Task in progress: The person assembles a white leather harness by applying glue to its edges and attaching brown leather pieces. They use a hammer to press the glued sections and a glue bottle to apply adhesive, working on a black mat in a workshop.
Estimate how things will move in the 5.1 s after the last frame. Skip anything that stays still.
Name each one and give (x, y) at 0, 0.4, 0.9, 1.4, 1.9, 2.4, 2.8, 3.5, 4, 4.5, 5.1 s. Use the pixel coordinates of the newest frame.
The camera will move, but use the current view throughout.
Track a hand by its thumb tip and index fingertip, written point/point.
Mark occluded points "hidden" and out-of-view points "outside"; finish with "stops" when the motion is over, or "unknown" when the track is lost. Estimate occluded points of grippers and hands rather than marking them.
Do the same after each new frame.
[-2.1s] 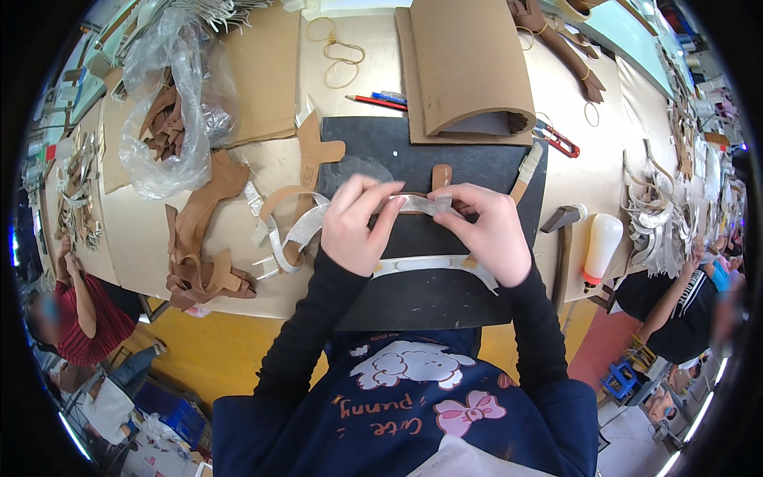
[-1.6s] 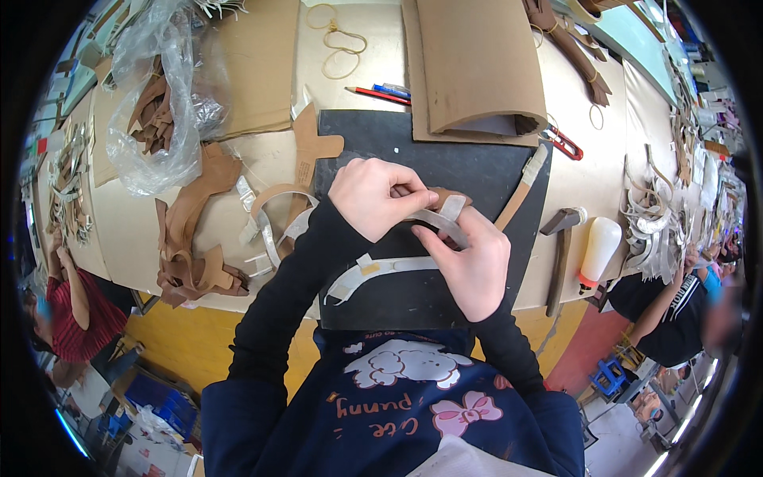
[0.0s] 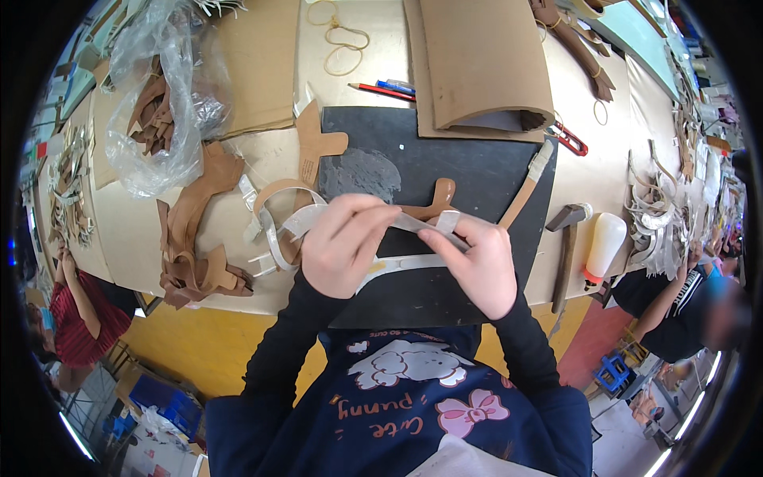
white leather strap with brown lining: (407, 222) (392, 213) (375, 210) (384, 210) (386, 209) (359, 211) (350, 210) (362, 210) (372, 207) stops
left hand: (386, 224)/(396, 209) (371, 221)/(372, 195) (354, 208)/(347, 197) (363, 237)/(373, 212) (364, 240)/(373, 209) (365, 255)/(378, 207) (368, 247)/(382, 202) (369, 245)/(392, 206) (380, 246)/(399, 208) (372, 245)/(399, 207) (377, 242)/(409, 203)
right hand: (426, 235)/(433, 232) (422, 229)/(425, 219) (410, 213)/(411, 211) (406, 211)/(416, 222) (406, 207)/(416, 222) (405, 208)/(415, 224) (406, 204)/(425, 218) (428, 205)/(431, 212) (437, 201)/(440, 195) (436, 207)/(434, 189) (435, 200)/(439, 172)

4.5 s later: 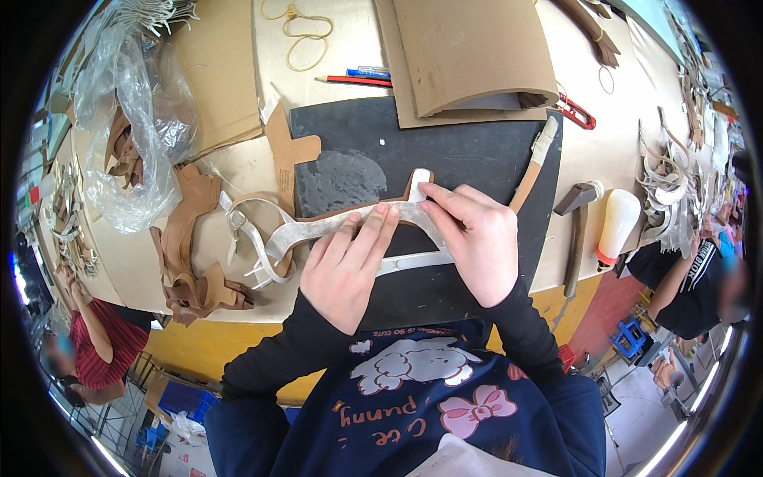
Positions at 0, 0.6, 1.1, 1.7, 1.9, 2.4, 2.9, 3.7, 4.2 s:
white leather strap with brown lining: (361, 213) (363, 213) (403, 211) (410, 235) (409, 238) (407, 246) (404, 237) (391, 221) (410, 239)
left hand: (366, 253)/(390, 211) (372, 248)/(401, 205) (392, 203)/(396, 173) (416, 208)/(421, 195) (421, 209)/(427, 193) (413, 207)/(424, 196) (407, 200)/(416, 185) (420, 216)/(420, 186) (410, 206)/(419, 191)
right hand: (430, 207)/(427, 187) (429, 199)/(431, 168) (422, 218)/(432, 198) (437, 227)/(450, 220) (436, 226)/(449, 212) (442, 221)/(452, 196) (439, 236)/(452, 221) (445, 226)/(455, 213) (436, 224)/(455, 208)

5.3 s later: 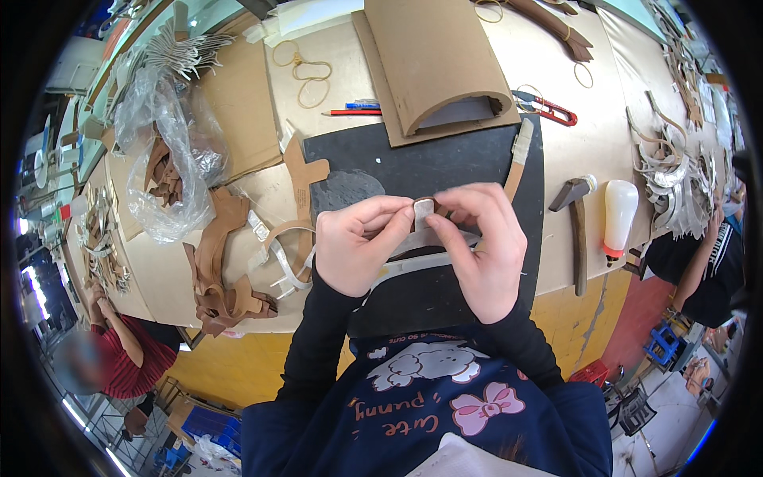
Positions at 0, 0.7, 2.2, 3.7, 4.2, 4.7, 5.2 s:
white leather strap with brown lining: (411, 240) (399, 234) (401, 226) (410, 232) (414, 225) (407, 230) (409, 239)
left hand: (405, 213)/(410, 204) (391, 200)/(397, 191) (394, 192)/(394, 186) (407, 194)/(409, 186) (406, 227)/(375, 160) (404, 235)/(350, 140) (391, 234)/(340, 142)
right hand: (431, 221)/(439, 211) (436, 220)/(445, 204) (427, 232)/(429, 219) (437, 226)/(442, 200) (431, 233)/(433, 221) (428, 239)/(428, 225) (438, 241)/(419, 197)

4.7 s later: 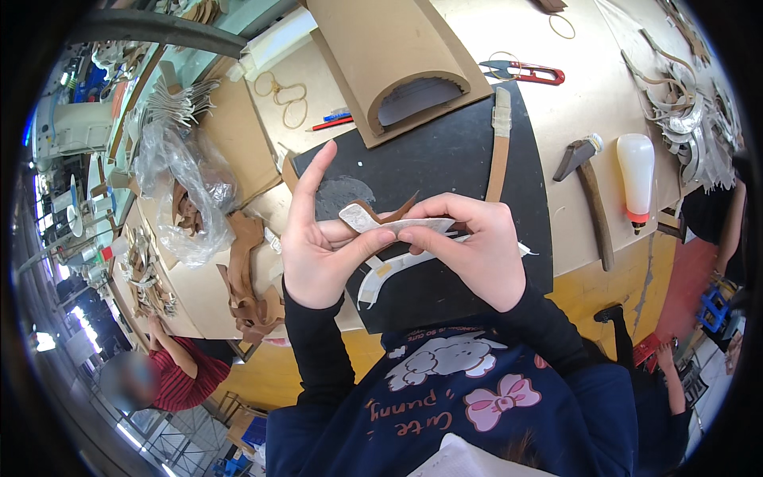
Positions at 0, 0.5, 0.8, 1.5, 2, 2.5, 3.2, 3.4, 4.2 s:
white leather strap with brown lining: (387, 227) (389, 234) (389, 226) (418, 190) (413, 191) (408, 196) (395, 205) (398, 203) (414, 191)
hammer with wooden handle: (591, 191) (591, 191) (591, 191) (591, 191) (625, 167) (453, 184) (435, 198) (447, 223) (500, 199)
left hand: (383, 231)/(322, 153) (371, 233)/(315, 156) (386, 234)/(329, 153) (410, 203)/(391, 158) (397, 223)/(404, 202) (393, 233)/(405, 203) (385, 234)/(387, 214) (388, 238)/(393, 213) (392, 233)/(407, 201)
right hand: (409, 232)/(409, 218) (412, 233)/(393, 193) (412, 227)/(401, 208) (485, 179)/(484, 165) (609, 184)/(609, 158) (466, 202)/(441, 165) (443, 215)/(413, 176) (462, 231)/(416, 190) (485, 212)/(455, 172)

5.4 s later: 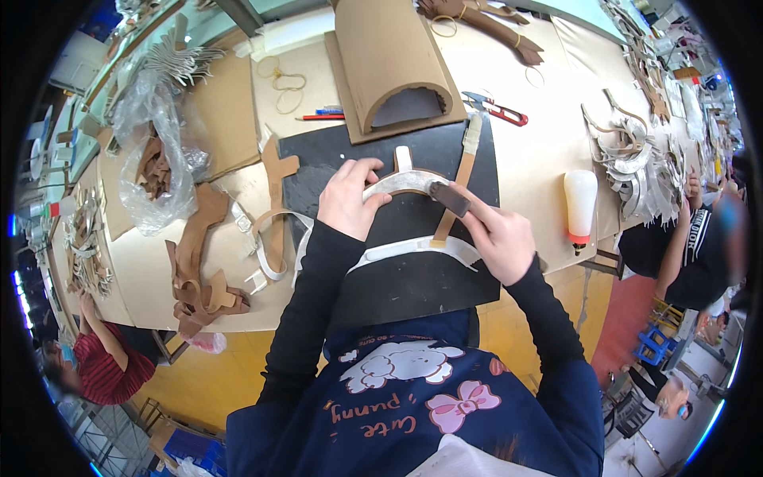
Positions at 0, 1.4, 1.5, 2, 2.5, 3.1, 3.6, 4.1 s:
white leather strap with brown lining: (384, 186) (380, 256) (380, 256) (375, 250) (367, 242) (349, 232) (295, 206) (620, 15)
hammer with wooden handle: (454, 203) (537, 205) stops
left hand: (382, 196)/(378, 173) (342, 274)/(353, 247) (344, 275)/(354, 249) (346, 270)/(352, 248) (344, 262)/(349, 236) (319, 243)/(329, 223) (246, 254)/(242, 203) (296, 258)/(299, 241)
right hand: (467, 215)/(462, 182) (418, 273)/(388, 255) (420, 273)/(389, 258) (411, 256)/(380, 250) (398, 242)/(367, 235) (385, 248)/(363, 246) (366, 259)/(361, 240) outside

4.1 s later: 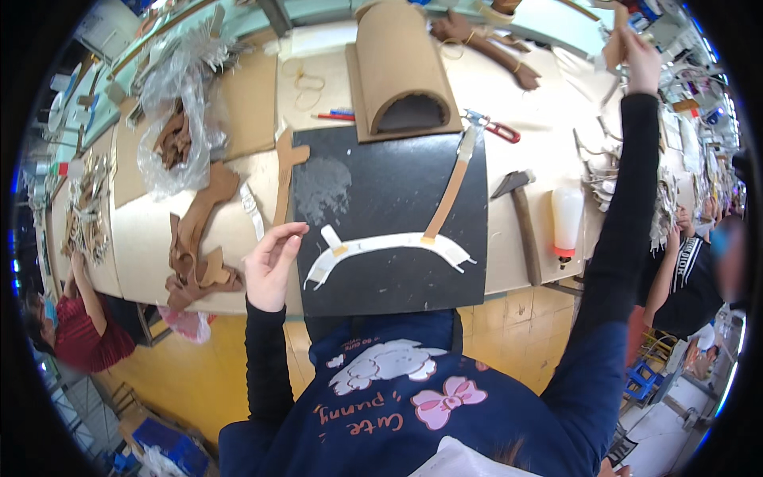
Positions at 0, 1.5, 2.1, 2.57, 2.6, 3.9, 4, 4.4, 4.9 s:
second white leather strap with brown lining: (284, 188) (312, 247) (348, 232) (372, 204) (371, 204) (400, 227) (399, 222) (375, 224) (385, 225)
white curved strap with narrow tan band: (393, 241) (457, 244) (494, 232) stops
left hand: (295, 240)/(299, 226) (369, 282)/(345, 247) (318, 199)/(280, 168) (320, 195)/(294, 185) (318, 195)/(294, 186) (396, 256)/(395, 251) (391, 254)/(386, 249) (404, 265)/(376, 259) (384, 253)/(379, 237)
right hand: (624, 29)/(625, 27) (475, 249)/(475, 207) (402, 249)/(410, 203) (430, 200)/(436, 156) (429, 203)/(436, 159) (438, 238)/(428, 233) (435, 233)/(424, 228) (400, 265)/(393, 255) (417, 248)/(407, 251)

